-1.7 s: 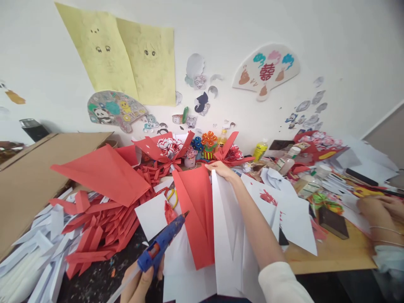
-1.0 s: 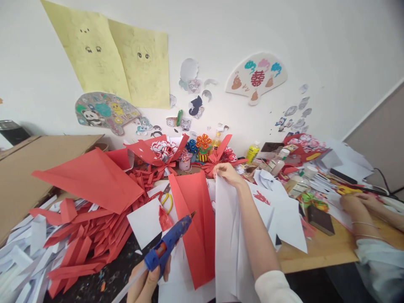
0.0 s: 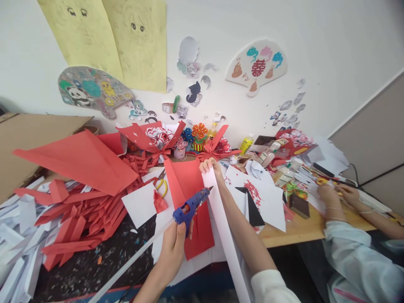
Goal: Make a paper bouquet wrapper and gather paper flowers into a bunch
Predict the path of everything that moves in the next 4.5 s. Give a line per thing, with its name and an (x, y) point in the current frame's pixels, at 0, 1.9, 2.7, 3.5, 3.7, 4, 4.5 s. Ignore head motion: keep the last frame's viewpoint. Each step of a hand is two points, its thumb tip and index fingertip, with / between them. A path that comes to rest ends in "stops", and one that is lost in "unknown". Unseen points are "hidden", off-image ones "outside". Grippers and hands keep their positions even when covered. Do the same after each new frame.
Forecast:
blue hot glue gun: (190, 207) hidden (208, 276) (157, 220) (159, 213) (160, 214) (138, 232)
white pleated paper wrapper: (227, 231) (232, 228) (231, 220) (226, 221) (225, 221) (220, 216) (226, 215)
right hand: (206, 165)/(210, 168) (215, 156)/(216, 161) (220, 153)/(219, 157) (218, 150)/(216, 153) (216, 151)/(214, 155) (210, 151)/(209, 156) (217, 149)/(214, 154)

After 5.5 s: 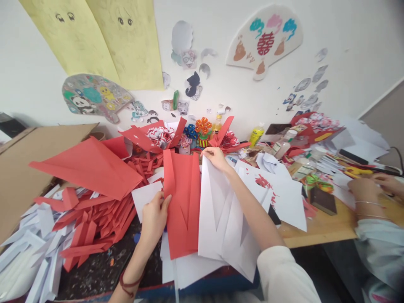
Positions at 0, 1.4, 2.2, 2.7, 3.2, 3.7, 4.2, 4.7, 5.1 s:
white pleated paper wrapper: (227, 215) (229, 215) (236, 216) (237, 216) (232, 221) (229, 219) (226, 218) (226, 215) (227, 214)
red folded paper sheet: (182, 202) (185, 204) (186, 204) (188, 201) (187, 206) (184, 202) (179, 196) (177, 190) (179, 193)
right hand: (203, 153)/(201, 156) (206, 154)/(202, 151) (209, 217)/(207, 195) (213, 216)/(212, 193) (204, 161)/(205, 161) (212, 159)/(213, 157) (223, 158)/(224, 157) (234, 157)/(235, 156) (241, 157)/(240, 156)

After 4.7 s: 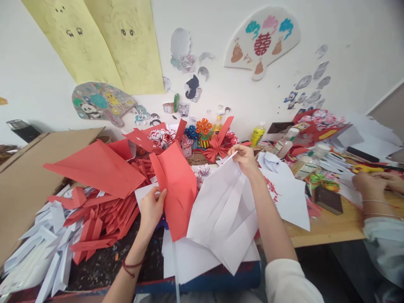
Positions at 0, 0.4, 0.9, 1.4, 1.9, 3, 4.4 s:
white pleated paper wrapper: (225, 212) (225, 211) (225, 215) (226, 212) (229, 214) (231, 211) (233, 212)
red folded paper sheet: (176, 189) (179, 191) (181, 193) (182, 197) (184, 202) stops
right hand: (231, 155)/(233, 155) (238, 155)/(238, 155) (219, 151)/(221, 149) (203, 156)/(204, 156) (201, 162)/(201, 159) (202, 190)/(196, 177) (202, 189)/(198, 176)

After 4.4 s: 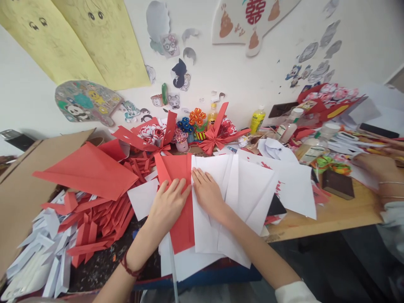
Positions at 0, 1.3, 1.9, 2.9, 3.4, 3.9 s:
white pleated paper wrapper: (230, 206) (225, 209) (223, 197) (221, 161) (225, 156) (227, 158)
red folded paper sheet: (177, 199) (177, 191) (161, 179) (136, 167) (135, 160) (139, 156)
left hand: (181, 195)/(190, 187) (169, 189)/(171, 185) (150, 187)/(152, 182) (133, 181)/(140, 172) (139, 183)/(143, 168) (131, 189)/(106, 171)
right hand: (197, 184)/(191, 172) (202, 157)/(205, 146) (273, 187)/(311, 174) (236, 184)/(236, 177) unknown

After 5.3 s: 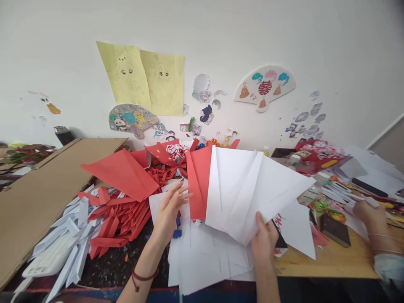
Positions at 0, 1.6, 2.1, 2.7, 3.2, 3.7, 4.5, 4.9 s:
white pleated paper wrapper: (246, 192) (267, 182) (266, 176) (239, 189) (227, 208) (229, 210) (230, 214) (221, 203)
red folded paper sheet: (198, 182) (190, 159) (193, 158) (185, 174) (185, 193) (185, 196) (186, 201) (182, 201)
left hand: (180, 192)/(183, 184) (209, 201)/(203, 191) (207, 197)/(204, 195) (198, 205)/(194, 200) (191, 215)/(185, 205) unknown
right hand: (257, 212)/(259, 208) (269, 214)/(269, 211) (255, 212)/(260, 206) (250, 208)/(249, 201) (245, 216)/(246, 211) (248, 217)/(254, 209) (259, 226)/(273, 218) (269, 237)/(279, 225)

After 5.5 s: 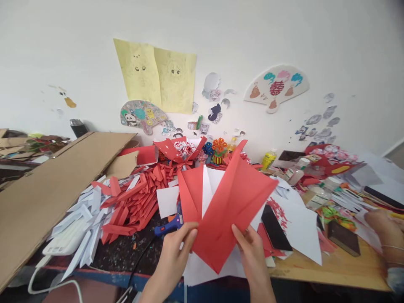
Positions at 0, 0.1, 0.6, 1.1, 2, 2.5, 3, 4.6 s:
blue hot glue gun: (173, 224) (173, 224) (175, 219) (167, 220) (158, 222) (146, 223) (143, 217) (165, 227)
red folded paper sheet: (232, 210) (238, 208) (220, 203) (216, 200) (216, 200) (216, 200) (216, 200) hidden
small white paper square: (168, 201) (168, 201) (168, 201) (168, 201) (153, 203) (154, 197) stops
left hand: (191, 229)/(196, 227) (183, 227)/(187, 222) (169, 226)/(171, 214) (152, 237)/(161, 219) (145, 239)/(151, 221) (137, 242)/(143, 227) (144, 234)/(148, 229) (158, 243)/(161, 239)
right hand: (234, 226)/(234, 213) (239, 225)/(240, 217) (230, 206)/(241, 195) (191, 190)/(187, 189) (170, 195)/(170, 196) (171, 192)/(167, 192) (236, 195)/(239, 200) unknown

